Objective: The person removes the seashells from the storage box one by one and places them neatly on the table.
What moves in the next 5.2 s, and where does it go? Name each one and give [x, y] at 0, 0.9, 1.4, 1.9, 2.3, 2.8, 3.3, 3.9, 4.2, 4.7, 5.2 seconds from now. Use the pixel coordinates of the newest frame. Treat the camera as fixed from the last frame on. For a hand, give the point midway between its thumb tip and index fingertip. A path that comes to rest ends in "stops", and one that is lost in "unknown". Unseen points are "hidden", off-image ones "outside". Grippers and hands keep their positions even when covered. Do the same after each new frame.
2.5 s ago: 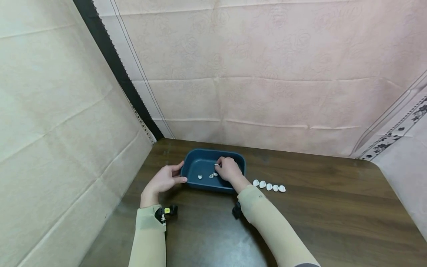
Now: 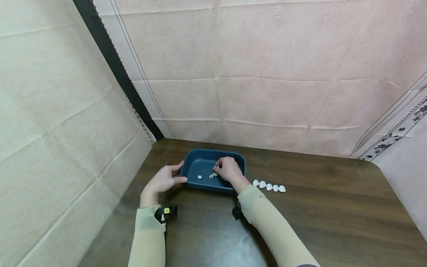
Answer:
medium white seashell: [215, 168] [214, 158] [245, 162] [279, 175] [291, 178] [291, 188] stops
right hand: [213, 168] [212, 158] [243, 163] [277, 176] [289, 180] [288, 188] [287, 191] [286, 191] [286, 191] [288, 191] [278, 178]

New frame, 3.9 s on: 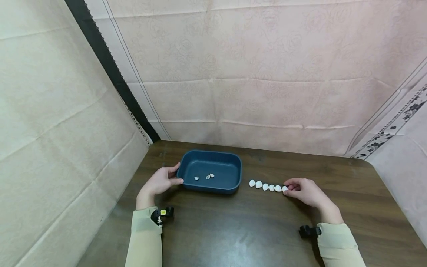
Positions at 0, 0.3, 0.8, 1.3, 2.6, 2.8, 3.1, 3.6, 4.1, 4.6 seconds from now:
right hand: [282, 190] [282, 191] [284, 190] [274, 177] [209, 174] stops

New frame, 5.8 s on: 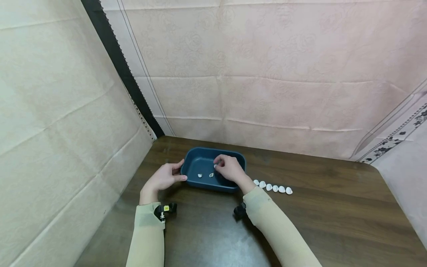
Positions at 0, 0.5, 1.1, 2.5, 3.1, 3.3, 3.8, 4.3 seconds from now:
small white seashell: [216, 166] [241, 169] [278, 172] [296, 192] stops
right hand: [213, 165] [239, 159] [277, 168] [293, 193] [292, 193] [292, 193] [293, 195] [295, 191]

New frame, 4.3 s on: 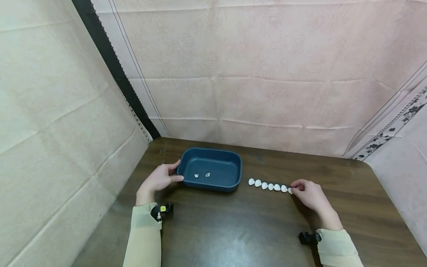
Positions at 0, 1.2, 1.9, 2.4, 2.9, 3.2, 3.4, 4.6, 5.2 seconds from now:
small white seashell: [196, 175] [196, 175] [196, 175] [196, 175] [196, 175] [196, 175] [196, 175] [267, 175] [297, 184]
right hand: [290, 189] [287, 191] [258, 169] [198, 173] [192, 175] [193, 175] [193, 175] [263, 175] [293, 184]

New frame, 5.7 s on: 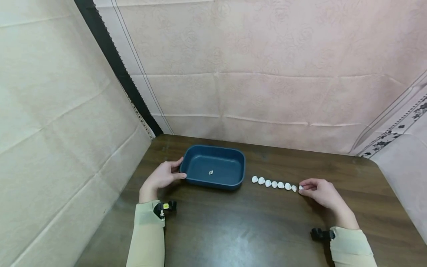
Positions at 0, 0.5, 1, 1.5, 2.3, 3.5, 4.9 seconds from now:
right hand: [297, 189] [296, 189] [296, 189] [298, 188] [241, 172] [207, 174] [208, 172]

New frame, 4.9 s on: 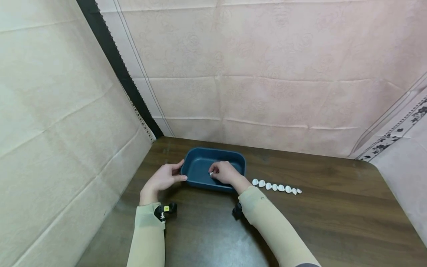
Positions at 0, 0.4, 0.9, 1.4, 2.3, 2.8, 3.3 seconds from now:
tiny white seashell: [211, 174] [231, 175] [258, 176] [288, 177] [309, 189] [305, 191] hidden
right hand: [208, 174] [209, 168] [238, 165] [284, 178] [305, 190] [302, 193] unknown

